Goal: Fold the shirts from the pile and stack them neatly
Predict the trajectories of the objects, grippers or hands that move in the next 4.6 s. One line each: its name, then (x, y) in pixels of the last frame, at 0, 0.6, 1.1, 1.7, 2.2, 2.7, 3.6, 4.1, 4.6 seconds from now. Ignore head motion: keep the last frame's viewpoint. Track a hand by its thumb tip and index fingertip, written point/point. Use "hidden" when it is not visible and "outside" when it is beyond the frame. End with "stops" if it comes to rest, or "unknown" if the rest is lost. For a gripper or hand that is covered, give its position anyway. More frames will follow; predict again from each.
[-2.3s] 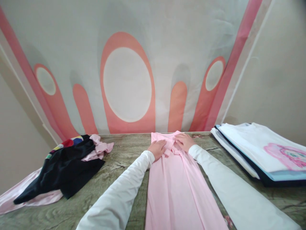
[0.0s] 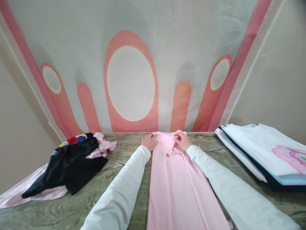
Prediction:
left hand: (157, 141)/(158, 135) (157, 139)/(158, 134) (167, 145)/(166, 138) (172, 145)/(174, 139) (184, 159)/(188, 153) (157, 156)/(161, 150) (154, 163)/(158, 154) stops
right hand: (176, 139)/(174, 138) (177, 139)/(175, 139) (184, 149)/(180, 144) (202, 215)/(190, 183) outside (197, 196)/(185, 185) (171, 155)/(164, 153) (171, 156)/(164, 154) (163, 154)/(164, 155)

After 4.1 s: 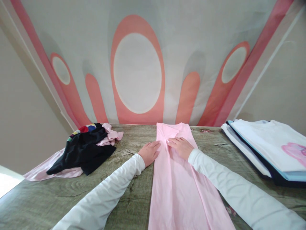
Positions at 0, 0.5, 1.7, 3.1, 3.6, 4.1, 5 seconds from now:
light pink T-shirt: (178, 162) (178, 161) (177, 160) (173, 162) (181, 167) (181, 169) (176, 165)
left hand: (159, 152)/(162, 145) (159, 152)/(162, 145) (158, 151)/(161, 143) (150, 145)/(151, 139) (130, 163)/(135, 158) (132, 156)/(135, 153) (127, 151)/(128, 149)
right hand: (174, 147)/(168, 145) (168, 145)/(168, 146) (161, 213)/(151, 186) (185, 157)/(185, 145) (185, 174)/(200, 174) unknown

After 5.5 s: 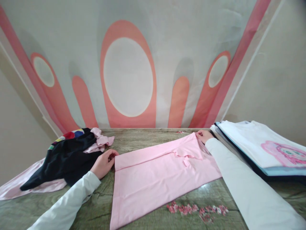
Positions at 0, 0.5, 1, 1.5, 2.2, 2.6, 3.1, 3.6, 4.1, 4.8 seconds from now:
light pink T-shirt: (169, 169) (169, 169) (168, 170) (167, 169) (161, 162) (162, 160) (162, 160) (161, 161) (161, 163) (174, 168)
left hand: (116, 158)/(118, 156) (115, 156)/(118, 155) (129, 170)/(134, 157) (130, 171)/(136, 160) (129, 172)/(133, 157) (145, 194)/(153, 176) (149, 200)/(155, 178) (132, 171)/(137, 160) (123, 169)/(118, 172) (151, 200)/(157, 180)
right hand: (198, 135)/(197, 136) (197, 135)/(197, 135) (197, 135)/(197, 136) (188, 139)/(189, 134) (186, 139)/(184, 133) (214, 144)/(212, 141) (208, 143)/(208, 140) (191, 150)/(192, 143) (182, 161)/(181, 150) (185, 155)/(185, 144)

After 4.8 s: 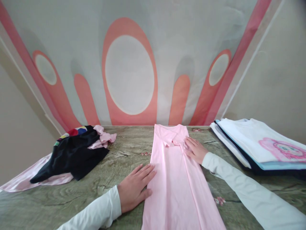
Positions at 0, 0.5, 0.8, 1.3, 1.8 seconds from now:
left hand: (153, 191)/(159, 173) outside/(171, 207) (148, 208)/(164, 200) (161, 205)/(170, 206) (163, 208)/(177, 189)
right hand: (185, 151)/(185, 140) (184, 155)/(182, 143) (200, 168)/(189, 163) (220, 205)/(206, 200) (210, 190)/(198, 181)

